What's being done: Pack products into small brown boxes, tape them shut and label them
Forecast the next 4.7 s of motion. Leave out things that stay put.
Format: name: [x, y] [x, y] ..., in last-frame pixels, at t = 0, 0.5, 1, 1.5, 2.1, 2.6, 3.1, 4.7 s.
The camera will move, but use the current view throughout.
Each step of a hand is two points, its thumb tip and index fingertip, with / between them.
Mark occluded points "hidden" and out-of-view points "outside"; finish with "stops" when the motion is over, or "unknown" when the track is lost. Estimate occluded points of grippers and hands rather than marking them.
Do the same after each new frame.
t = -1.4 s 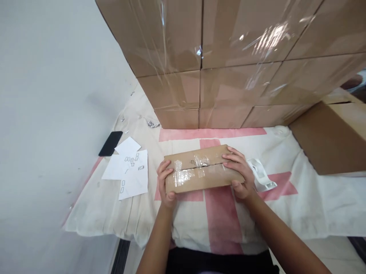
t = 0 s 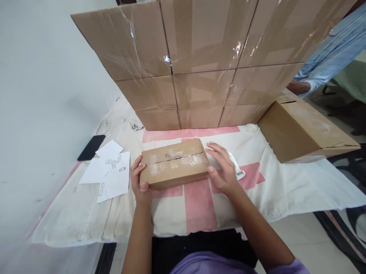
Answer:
left hand: [146, 183]/[147, 166] [207, 210]/[215, 201] [240, 178]/[230, 149] [242, 178]/[231, 149] stops
right hand: [211, 166]/[207, 154] [244, 162]/[238, 170] [235, 165]/[235, 172] [242, 170]/[242, 178] [241, 174]/[243, 183] [239, 174]/[247, 188] [239, 175]/[245, 186] [242, 177]/[243, 184]

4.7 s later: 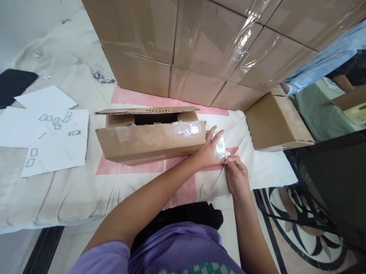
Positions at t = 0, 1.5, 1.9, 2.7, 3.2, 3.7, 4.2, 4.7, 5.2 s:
small brown cardboard box: [150, 137] [150, 137] [150, 137] [150, 137] [150, 137] [150, 137] [150, 137] [159, 125] [157, 119]
strip of clear tape: hidden hidden hidden hidden hidden [227, 158] [230, 165] [195, 146] [126, 107]
left hand: [225, 160]/[224, 131] [226, 159]/[223, 132] [226, 159]/[223, 131] [226, 158]/[223, 132] [227, 158]/[223, 132] [227, 159]/[230, 152] [229, 165]/[233, 169] [175, 154]/[175, 160] [125, 74]/[103, 94]
right hand: [228, 157]/[226, 164] [227, 156]/[226, 166] [231, 157]/[228, 165] [226, 156]/[229, 168] [231, 160]/[228, 165] [228, 161]/[226, 160] [229, 163]/[233, 159] [188, 143]/[203, 108] [182, 135]/[177, 115]

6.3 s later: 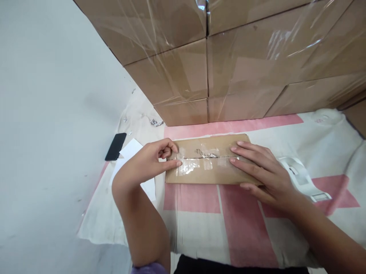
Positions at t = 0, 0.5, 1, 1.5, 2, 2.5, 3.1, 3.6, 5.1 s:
white label sheet: [149, 187] [149, 187] [149, 187] [149, 187] [139, 178] [141, 179] [144, 177] [149, 178] [154, 185]
left hand: [179, 161]/[176, 153] [180, 145]/[178, 146] [147, 143]/[149, 143] [141, 163]/[145, 157] [129, 168]/[134, 161] [131, 168]/[132, 166] [133, 166]/[135, 163] [136, 166]/[138, 165] [134, 170]/[136, 171]

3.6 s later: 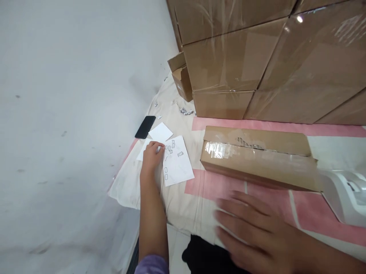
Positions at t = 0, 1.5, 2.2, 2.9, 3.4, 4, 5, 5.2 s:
small brown cardboard box: [257, 158] [257, 158] [257, 158] [257, 158] [263, 156] [269, 155] [273, 160] [274, 160]
white label sheet: [177, 161] [180, 168] [180, 169] [230, 175] stops
small label sticker: hidden [163, 150] [170, 149] [158, 186] [314, 172] [296, 169] [293, 168] [292, 167]
left hand: [162, 148]/[164, 148] [162, 150]/[163, 152] [170, 149]/[165, 139] [155, 144]/[149, 138] [218, 137]/[216, 134] [259, 138]/[256, 132] stops

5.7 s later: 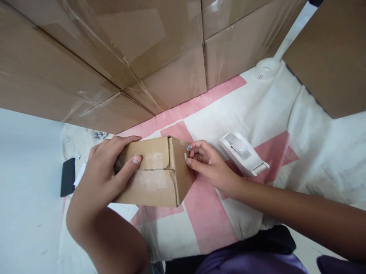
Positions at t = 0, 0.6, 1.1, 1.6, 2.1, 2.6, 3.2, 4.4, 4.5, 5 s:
small label sticker: [188, 148] [189, 159] [187, 157] [187, 157] [185, 156] [186, 157] [187, 160] stops
right hand: [185, 160]/[191, 152] [186, 157]/[192, 164] [183, 158]/[189, 162] [184, 159]/[189, 162] [184, 159]/[190, 154] [185, 157]/[185, 145] [187, 160]/[187, 146] stops

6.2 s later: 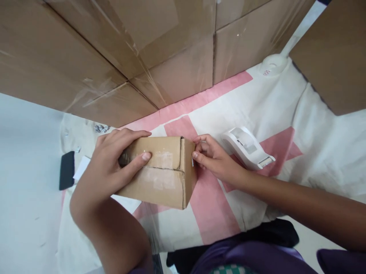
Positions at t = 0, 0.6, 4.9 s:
left hand: [147, 150]/[151, 138] [146, 152]/[149, 139] [77, 141]/[81, 137]
right hand: [191, 153]/[193, 144] [188, 157]/[187, 148] [220, 129]/[244, 83]

